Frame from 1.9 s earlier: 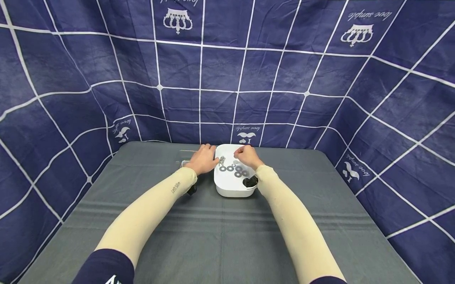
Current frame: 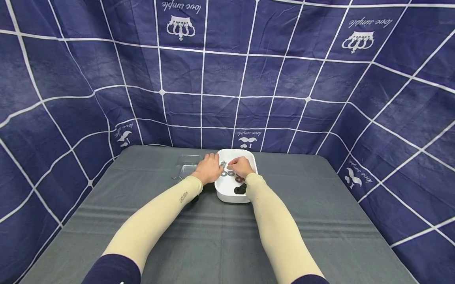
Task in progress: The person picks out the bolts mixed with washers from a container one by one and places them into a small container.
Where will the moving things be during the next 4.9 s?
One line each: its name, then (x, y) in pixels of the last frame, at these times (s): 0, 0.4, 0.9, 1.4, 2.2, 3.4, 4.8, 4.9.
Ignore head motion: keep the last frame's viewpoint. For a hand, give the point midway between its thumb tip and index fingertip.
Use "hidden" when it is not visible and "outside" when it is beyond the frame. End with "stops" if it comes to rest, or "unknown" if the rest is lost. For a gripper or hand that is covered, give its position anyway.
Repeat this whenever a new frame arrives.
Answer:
small silver bolt: hidden hidden hidden hidden hidden (227, 166) (224, 155) (222, 155)
left hand: (215, 163) (215, 163) (215, 163) (215, 163) (215, 164) (215, 163) (208, 157) (206, 157)
right hand: (226, 168) (224, 170) (222, 171) (222, 172) (223, 172) (227, 170) (225, 159) (224, 159)

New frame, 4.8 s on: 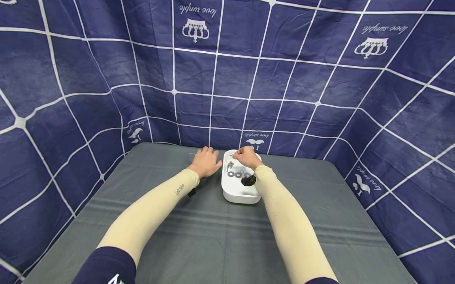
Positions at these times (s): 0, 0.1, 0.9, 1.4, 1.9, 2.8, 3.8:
small silver bolt: (232, 155) (230, 155) (220, 153) (212, 154) (205, 155) (198, 157) (196, 161)
left hand: (216, 157) (214, 156) (200, 154) (193, 156) (186, 158) (183, 161) (183, 162)
right hand: (232, 160) (232, 159) (221, 156) (213, 157) (206, 158) (198, 160) (197, 162)

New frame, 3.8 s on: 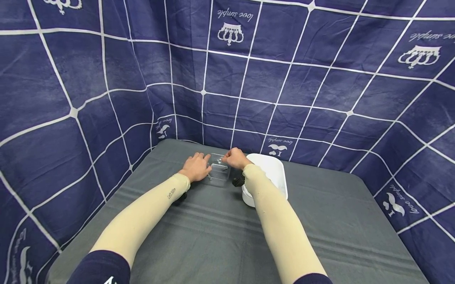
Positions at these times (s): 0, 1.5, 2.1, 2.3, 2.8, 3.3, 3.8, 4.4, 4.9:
small silver bolt: (220, 161) (225, 169) (225, 169) (225, 169) hidden hidden hidden hidden hidden
left hand: (207, 161) (208, 160) (216, 159) (219, 159) (226, 159) (234, 160) (240, 162) (245, 163) (246, 167)
right hand: (221, 162) (230, 159) (239, 158) (242, 158) (248, 160) (253, 163) (255, 166) (257, 169) (258, 170)

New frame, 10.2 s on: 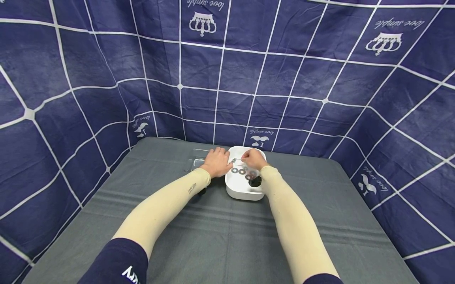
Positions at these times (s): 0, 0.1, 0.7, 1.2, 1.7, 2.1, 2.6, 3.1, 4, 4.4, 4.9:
small silver bolt: (240, 159) (240, 159) (238, 153) (233, 149) (227, 148) (220, 149) (215, 149) (211, 151) (205, 153) (203, 154) (203, 168)
left hand: (227, 159) (225, 159) (219, 154) (211, 153) (203, 152) (198, 153) (192, 154) (190, 155) stops
right hand: (240, 161) (240, 160) (237, 155) (232, 151) (226, 150) (220, 150) (214, 151) (210, 152) (204, 154) stops

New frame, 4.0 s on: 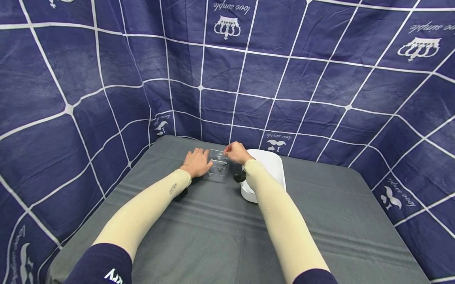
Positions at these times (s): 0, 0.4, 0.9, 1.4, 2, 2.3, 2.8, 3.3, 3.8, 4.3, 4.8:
small silver bolt: (223, 154) (220, 154) (219, 169) (219, 169) (219, 169) (219, 169) hidden hidden hidden hidden hidden
left hand: (206, 156) (206, 157) (207, 157) (207, 156) (211, 156) (215, 155) (220, 155) (226, 154) (233, 155) (240, 157) (245, 159)
right hand: (221, 155) (219, 156) (221, 157) (225, 157) (232, 155) (236, 156) (243, 156) (251, 158) (256, 160) (260, 161) (262, 162)

